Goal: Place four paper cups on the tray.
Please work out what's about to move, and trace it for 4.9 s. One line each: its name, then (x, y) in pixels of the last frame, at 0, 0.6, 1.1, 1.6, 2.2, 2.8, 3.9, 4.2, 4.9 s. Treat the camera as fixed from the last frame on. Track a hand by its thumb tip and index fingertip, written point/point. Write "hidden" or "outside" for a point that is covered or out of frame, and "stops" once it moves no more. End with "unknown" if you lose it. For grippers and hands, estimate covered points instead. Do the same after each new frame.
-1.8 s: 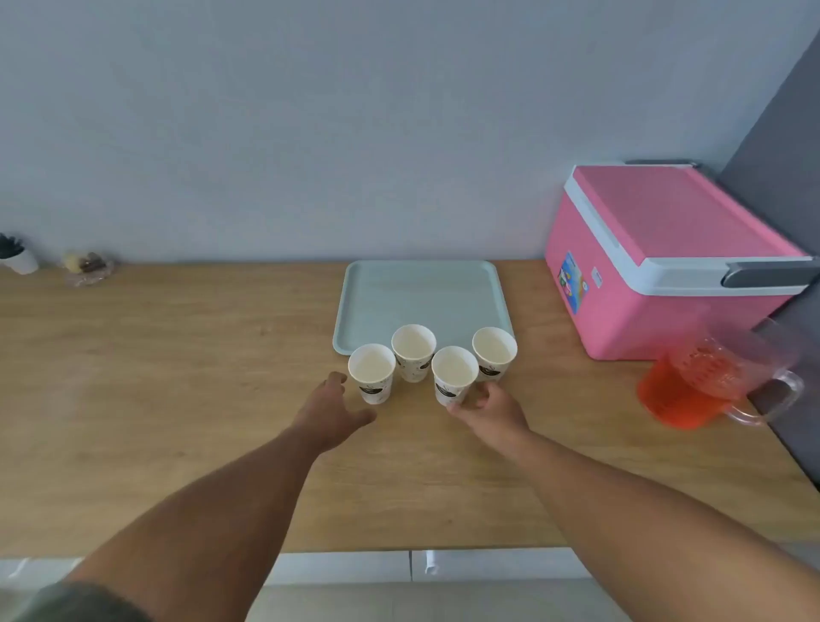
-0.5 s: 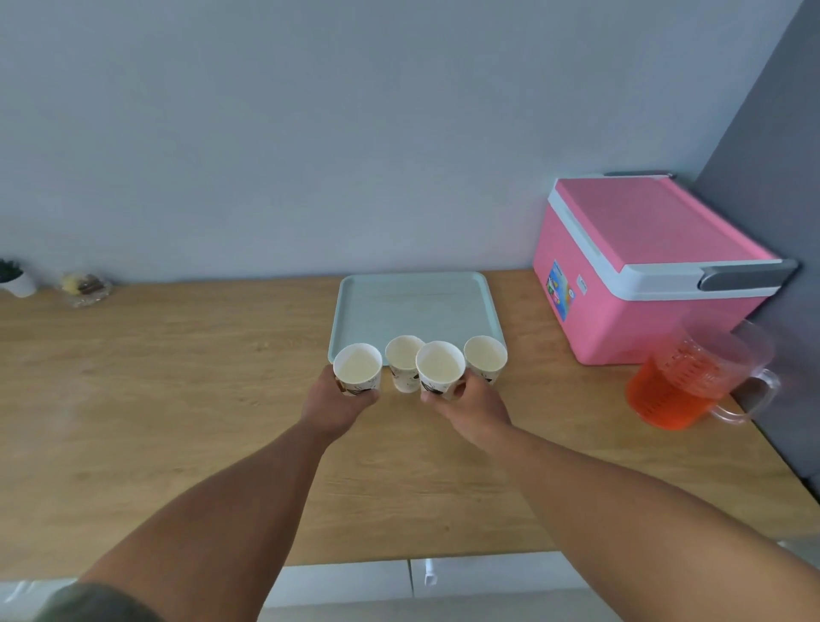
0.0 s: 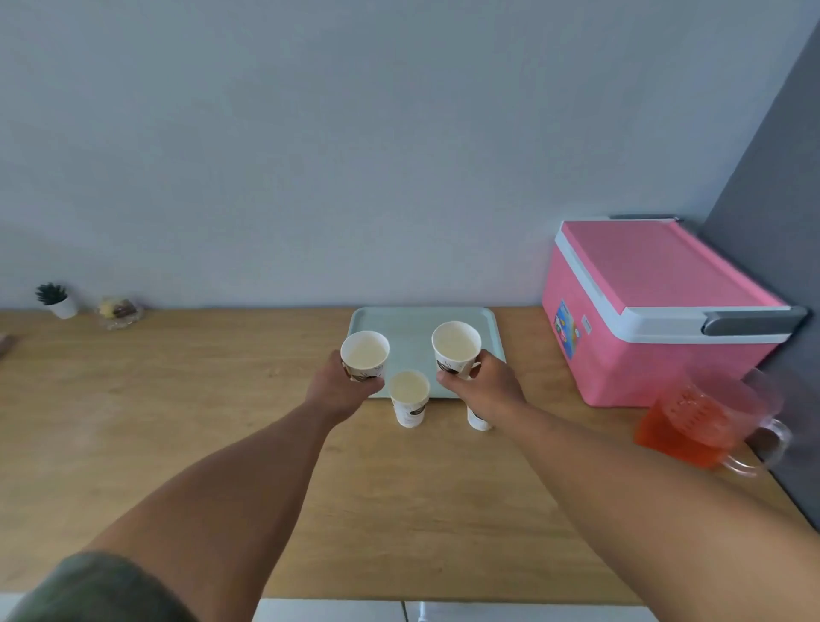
white paper cup: (365, 355) (380, 325) (373, 310) (391, 315) (405, 311) stops
white paper cup: (410, 398) (410, 398) (410, 398) (410, 398) (410, 398) (410, 398) (409, 395) (414, 390) (401, 348)
white paper cup: (456, 348) (455, 315) (449, 308) stops
white paper cup: (479, 415) (479, 415) (479, 415) (479, 415) (479, 415) (479, 415) (486, 399) (477, 393) (454, 343)
left hand: (384, 382)/(361, 356) (396, 349)/(376, 327) (385, 332)/(373, 315) (401, 335)/(384, 322) (415, 328)/(396, 315) (399, 338)/(380, 323) (400, 421)/(395, 390) (427, 417)/(409, 392) (413, 370)/(395, 349)
right hand: (439, 372)/(464, 366) (441, 338)/(462, 333) (432, 327)/(453, 325) (435, 330)/(451, 326) (435, 328)/(450, 324) (456, 333)/(477, 328) (498, 429)/(497, 403) (467, 421)/(477, 395) (439, 365)/(453, 347)

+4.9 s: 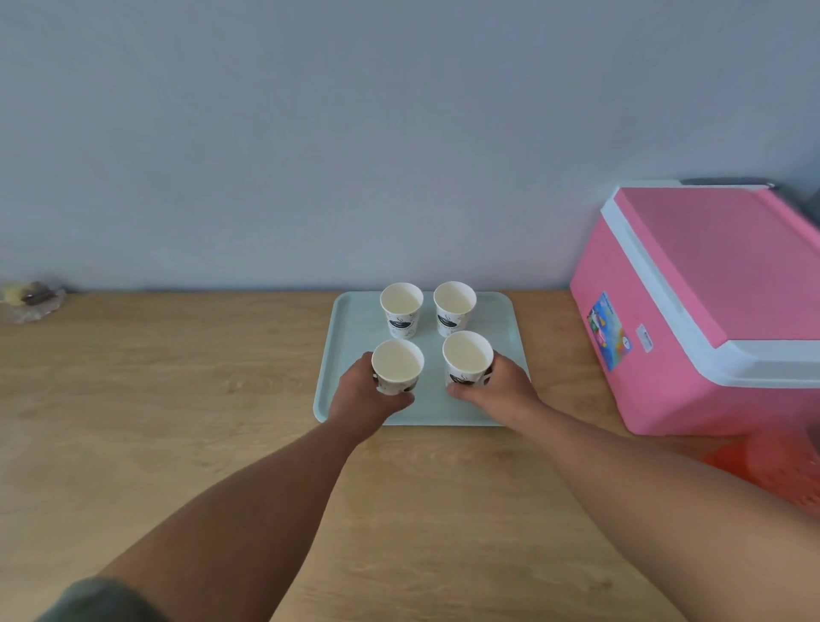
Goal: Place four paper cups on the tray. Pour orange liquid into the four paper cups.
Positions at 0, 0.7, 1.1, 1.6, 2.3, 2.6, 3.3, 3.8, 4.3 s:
left hand: (414, 397)/(390, 365) (421, 384)/(397, 352) (415, 390)/(384, 361) (386, 412)/(371, 392) (427, 482)/(435, 470) (489, 505)/(496, 496) (696, 526)/(694, 477) (772, 524)/(755, 454) (800, 533)/(780, 463)
right hand: (447, 388)/(464, 359) (442, 379)/(460, 353) (445, 386)/(465, 361) (465, 401)/(485, 372) (558, 494)/(570, 514) (662, 569)/(665, 594) outside outside outside

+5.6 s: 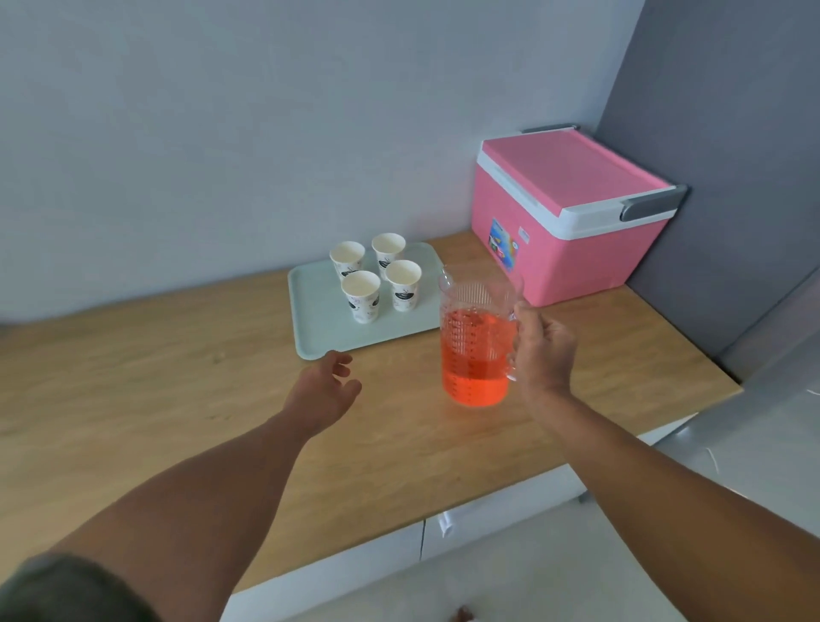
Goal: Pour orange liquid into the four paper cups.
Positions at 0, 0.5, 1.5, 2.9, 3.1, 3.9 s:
white paper cup: (363, 296) (363, 296) (362, 290) (377, 326) (391, 330) (442, 337)
clear plastic measuring pitcher: (478, 340) (448, 327) (448, 365) (449, 346) (465, 353) (507, 391)
left hand: (356, 385)/(350, 365) (346, 353)/(328, 340) (376, 301)/(355, 288) (386, 347)/(372, 317) (399, 353)/(385, 321) (452, 359)/(436, 333)
right hand: (519, 304)/(516, 343) (479, 286)/(479, 321) (481, 330)/(477, 364) (420, 277)/(448, 299) (436, 281)/(470, 301) (511, 310)/(527, 343)

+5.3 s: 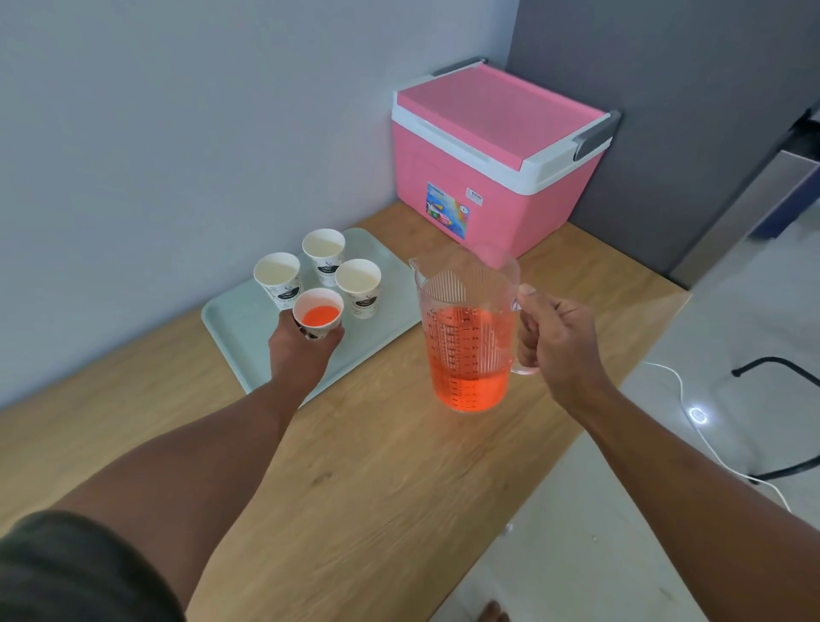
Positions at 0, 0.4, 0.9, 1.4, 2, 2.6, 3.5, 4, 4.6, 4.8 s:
white paper cup: (359, 286) (359, 286) (359, 286) (359, 286) (362, 277) (412, 318) (386, 379) (432, 370) (493, 349) (486, 332)
clear plastic measuring pitcher: (468, 332) (469, 329) (495, 345) (519, 347) (504, 329) (507, 347) (497, 404) (554, 404) (595, 404) (572, 383)
left hand: (342, 327)/(307, 312) (341, 319)/(303, 312) (381, 347)/(345, 347) (404, 308)/(366, 313) (386, 280)/(345, 293) (432, 337)/(398, 323) (409, 400)/(371, 376) (454, 394)/(419, 366) (509, 374)/(484, 354) (510, 353)/(480, 337)
right hand: (521, 290)/(544, 336) (522, 291)/(542, 334) (539, 302)/(567, 347) (567, 309)/(589, 354) (550, 295)/(567, 335) (510, 278)/(542, 315) (446, 317)/(498, 346) (514, 317)/(555, 346) (610, 325)/(637, 366) (612, 324)/(639, 369)

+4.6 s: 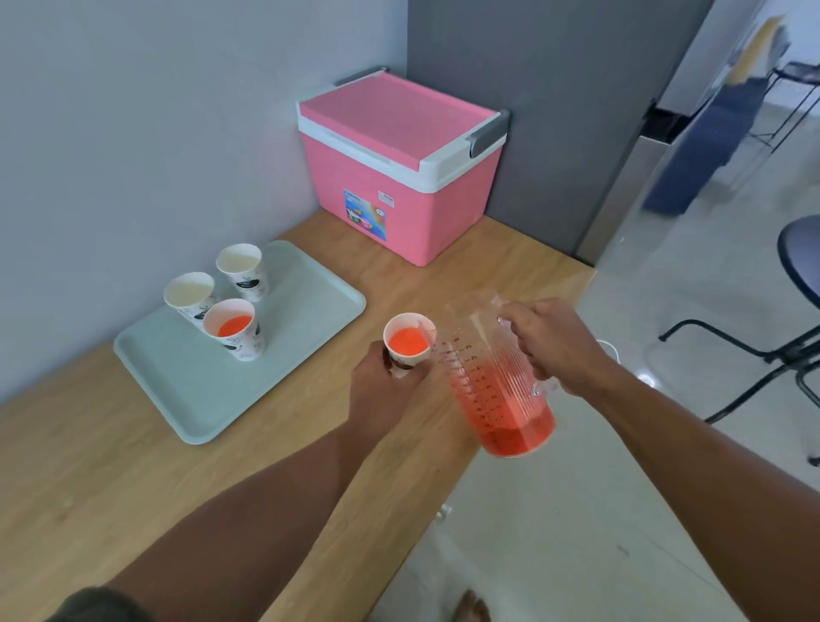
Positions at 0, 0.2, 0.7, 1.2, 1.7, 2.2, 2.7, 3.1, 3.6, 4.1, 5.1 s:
white paper cup: (192, 296) (192, 296) (192, 296) (192, 296) (192, 296) (192, 296) (192, 296) (192, 296) (185, 290) (161, 370) (359, 384)
white paper cup: (409, 341) (399, 326) (299, 295) (285, 293) stops
clear plastic measuring pitcher: (493, 378) (470, 362) (421, 330) (403, 331) (397, 329) (389, 333) (383, 352) (372, 354) (378, 352) (368, 351) (456, 397)
left hand: (428, 363)/(403, 348) (424, 343)/(397, 331) (329, 301)/(307, 307) (309, 301)/(286, 309) (308, 299)/(282, 310) (316, 311)/(289, 317) (275, 376)/(263, 359) (169, 336)/(145, 323) (214, 305)/(177, 287) (203, 383)/(150, 362) (379, 411)/(351, 369)
right hand: (499, 305)/(523, 338) (501, 303)/(522, 340) (461, 291)/(479, 329) (449, 305)/(464, 337) (447, 303)/(458, 338) (430, 298)/(441, 333) (401, 299)/(420, 339) (396, 304)/(421, 345) (410, 312)/(427, 347) (394, 294)/(419, 341) (400, 320)/(442, 341)

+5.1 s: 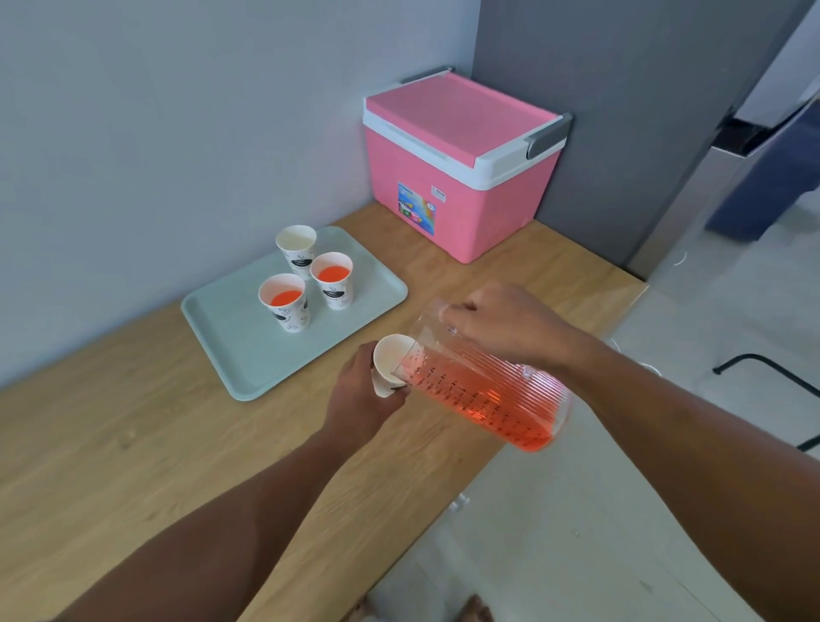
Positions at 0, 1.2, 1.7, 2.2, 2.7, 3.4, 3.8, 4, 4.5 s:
white paper cup: (395, 364) (423, 360) (447, 359) (425, 343) (318, 354) (229, 301) (247, 275) (255, 271) (260, 270)
clear plastic measuring pitcher: (488, 382) (521, 391) (552, 409) (507, 395) (442, 338) (412, 324) (409, 316) (413, 315) (421, 311)
left hand: (410, 392)/(388, 350) (431, 389)/(416, 347) (463, 386)/(439, 347) (451, 365)/(419, 335) (345, 371)/(309, 349) (255, 315)/(220, 300) (273, 288)/(243, 279) (274, 288)/(248, 272) (228, 268)/(223, 243)
right hand: (442, 303)/(480, 327) (483, 306)/(512, 340) (529, 322)/(550, 353) (514, 315)/(542, 341) (482, 284)/(510, 325) (457, 288)/(477, 321) (454, 289)/(460, 321) (457, 288)/(464, 321) (463, 284)/(481, 315)

